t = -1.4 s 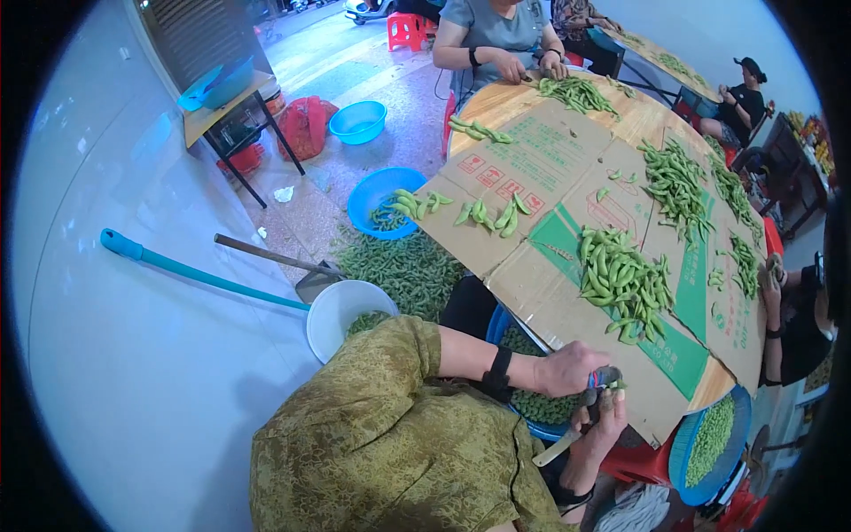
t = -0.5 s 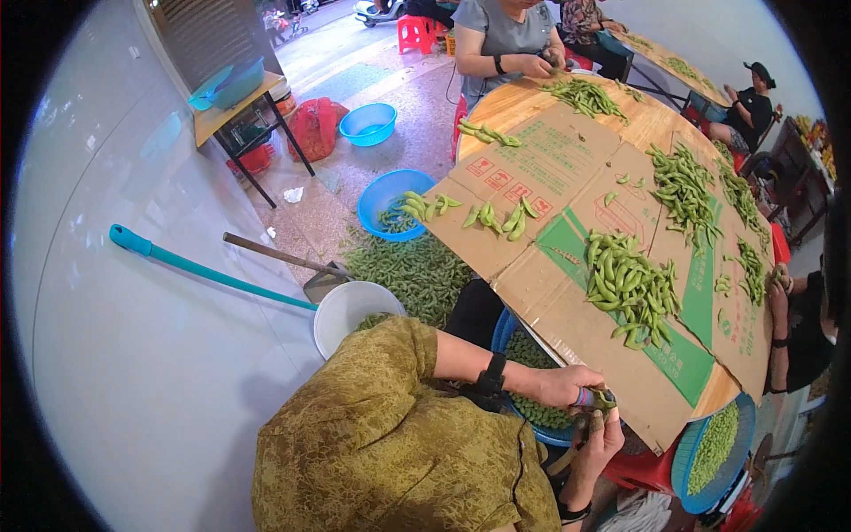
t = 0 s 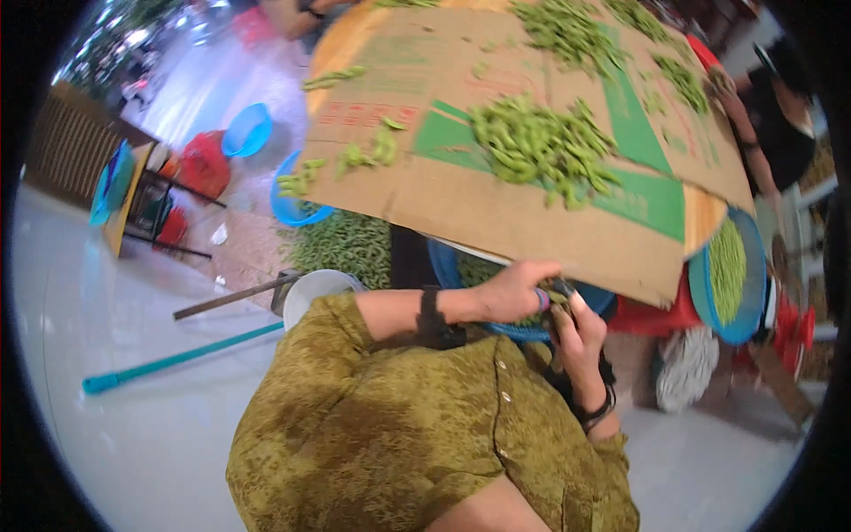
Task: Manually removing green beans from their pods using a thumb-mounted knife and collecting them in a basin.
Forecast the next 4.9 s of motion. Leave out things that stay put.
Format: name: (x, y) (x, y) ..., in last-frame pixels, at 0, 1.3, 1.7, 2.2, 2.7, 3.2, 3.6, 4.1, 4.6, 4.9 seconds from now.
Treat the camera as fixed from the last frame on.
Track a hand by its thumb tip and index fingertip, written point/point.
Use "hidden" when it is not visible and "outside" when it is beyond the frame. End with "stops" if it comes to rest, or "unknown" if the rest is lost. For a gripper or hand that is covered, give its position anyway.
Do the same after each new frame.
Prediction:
green bean pod: hidden hidden (558, 263) (564, 274) (568, 292) (569, 276) (573, 266) (559, 284) (526, 318) hidden
left hand: (546, 297)/(555, 289) (498, 171)/(501, 161) (543, 269)/(546, 262) (544, 280)/(548, 277) (549, 283)/(551, 283) (536, 284)/(561, 267) (546, 271)/(558, 261) (533, 300)/(549, 284) (507, 320)/(506, 310) (406, 270)/(417, 256)
right hand: (554, 310)/(557, 292) (550, 300)/(542, 281) (564, 283)/(553, 253) (570, 292)/(556, 264) (578, 301)/(556, 282) (575, 282)/(559, 267) (574, 281)/(559, 274) (554, 295)/(575, 272) (552, 311)/(560, 300) (534, 310)/(545, 302)

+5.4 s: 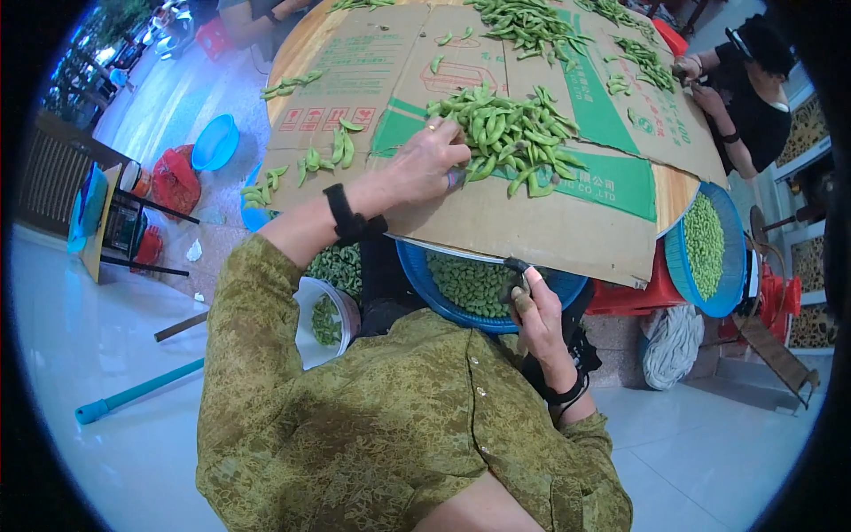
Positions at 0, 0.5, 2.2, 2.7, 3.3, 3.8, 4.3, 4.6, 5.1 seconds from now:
small knife with cream handle: hidden (517, 329) hidden (518, 336) (513, 332) (520, 336) (531, 338) (524, 337) (519, 329)
green bean pod: (461, 157) (461, 157) (461, 157) (436, 171) (518, 254) (525, 265) (521, 262) (519, 254) (527, 242)
left hand: (456, 169)/(462, 161) (508, 260)/(512, 258) (396, 239)/(396, 225) (428, 176)/(429, 163) (500, 262)/(502, 259) (501, 262)/(503, 261) (486, 263)/(499, 253) (486, 261)/(489, 251) (515, 239)/(506, 250)
right hand: (514, 291)/(514, 266) (522, 276)/(514, 243) (521, 285)/(526, 269) (519, 282)/(512, 254) (521, 273)/(504, 247) (527, 280)/(508, 262) (536, 266)/(514, 253) (529, 264)/(509, 244) (533, 253)/(515, 254)

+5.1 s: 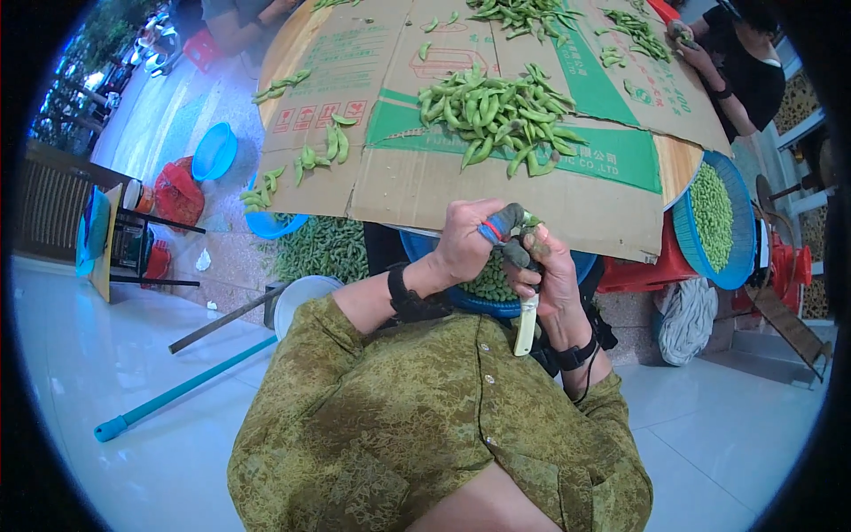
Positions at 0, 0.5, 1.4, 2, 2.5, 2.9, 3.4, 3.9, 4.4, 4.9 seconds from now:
green bean pod: (529, 222) (531, 219) (523, 246) (527, 241) (511, 256) (509, 258) (510, 269) (509, 271) hidden hidden
left hand: (517, 220)/(508, 232) (509, 241)/(514, 226) (509, 261)/(505, 247) (505, 244)/(510, 248) (499, 262)/(507, 250) (501, 272)/(504, 267) (497, 277)/(516, 264) (478, 284)/(503, 260) (416, 138)/(422, 125) (443, 145)/(444, 143)
right hand: (537, 234)/(519, 236) (533, 233)/(523, 226) (521, 255)/(523, 246) (521, 253)/(526, 241) (522, 252)/(531, 239) (518, 263)/(527, 250) (522, 275)/(528, 261) (525, 271)/(532, 261) (522, 262)/(519, 263) (533, 255)/(513, 252)

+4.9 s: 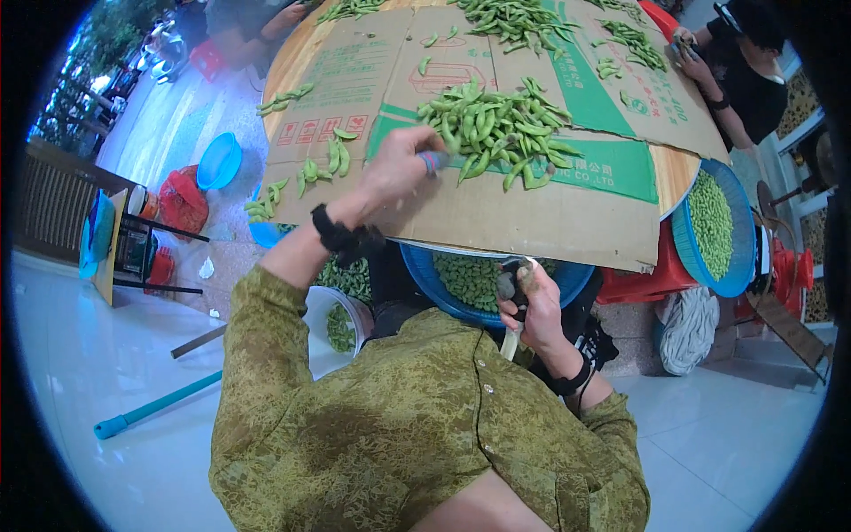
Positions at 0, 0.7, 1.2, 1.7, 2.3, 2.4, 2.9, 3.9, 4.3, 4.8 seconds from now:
small knife with cream handle: (513, 330) (516, 324) (521, 318) (527, 314) (523, 313) (523, 312) (520, 311) (526, 330) (527, 325) (521, 319)
green bean pod: (449, 144) (513, 243) (521, 246) (526, 249) hidden hidden hidden hidden hidden hidden
green bean pod: hidden hidden hidden hidden hidden hidden (521, 220) (524, 258) (520, 245) (522, 242)
left hand: (438, 159)/(439, 157) (495, 253)/(502, 249) (504, 243)/(508, 243) (508, 245)/(511, 250) (417, 157)/(430, 147) (427, 140)/(442, 132) (503, 228)/(507, 219) (505, 253)/(507, 262) (507, 259)/(513, 250) (501, 265)/(509, 261)
right hand: (527, 267)/(508, 264) (517, 264)/(508, 235) (520, 268)/(515, 237) (514, 267)/(519, 247) (504, 278)/(515, 276) (506, 280)/(516, 277) (535, 248)/(520, 225) (536, 267)/(510, 250) (531, 257)/(511, 238) (530, 255)/(512, 237)

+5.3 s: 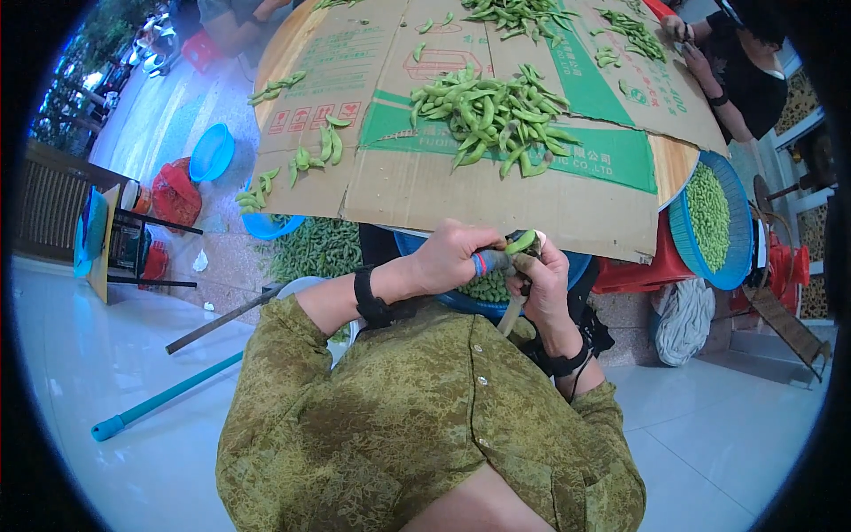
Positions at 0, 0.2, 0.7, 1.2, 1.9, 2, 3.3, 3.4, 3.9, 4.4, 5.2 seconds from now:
green bean pod: (520, 242) (518, 244) (521, 244) (525, 242) (518, 241) (514, 243) (502, 255) (503, 255) hidden hidden hidden
left hand: (498, 254)/(505, 243) (495, 260)/(501, 249) (497, 263)/(505, 249) (505, 262)/(509, 249) (495, 247)/(499, 240) (493, 252)/(499, 246) (491, 274)/(495, 256) (493, 273)/(497, 258) (366, 269)/(365, 261) (457, 153)/(450, 145) (487, 239)/(495, 239)
right hand: (516, 254)/(513, 245) (517, 258)/(515, 247) (515, 259)/(514, 247) (520, 256)/(519, 241) (512, 251)/(523, 230) (515, 250)/(527, 233) (501, 276)/(511, 259) (499, 274)/(511, 258) (509, 283)/(513, 269) (518, 258)/(515, 259) (521, 247)/(500, 227)

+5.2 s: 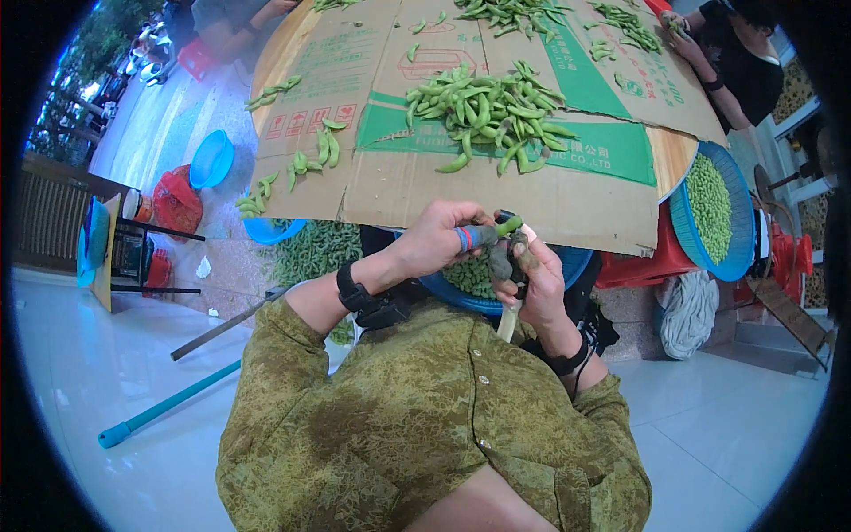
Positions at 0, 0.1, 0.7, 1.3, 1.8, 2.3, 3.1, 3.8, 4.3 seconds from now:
green bean pod: (508, 226) (508, 227) (518, 229) (519, 235) (514, 229) (517, 222) (490, 273) hidden hidden
green bean pod: (455, 165) (455, 165) (455, 165) (455, 165) (455, 165) (455, 165) (455, 165) (459, 165) (518, 218)
left hand: (486, 237)/(495, 236) (487, 238)/(496, 235) (499, 239)/(502, 236) (494, 234)/(501, 230) (485, 244)/(501, 225) (495, 230)/(502, 224) (474, 279)/(483, 264) (454, 175)/(452, 161) (492, 232)/(498, 232)
right hand: (521, 243)/(499, 224) (522, 246)/(500, 224) (527, 251)/(511, 220) (525, 245)/(505, 225) (528, 241)/(505, 218) (522, 239)/(505, 213) (500, 270)/(505, 250) (511, 258)/(508, 241) (525, 241)/(503, 214)

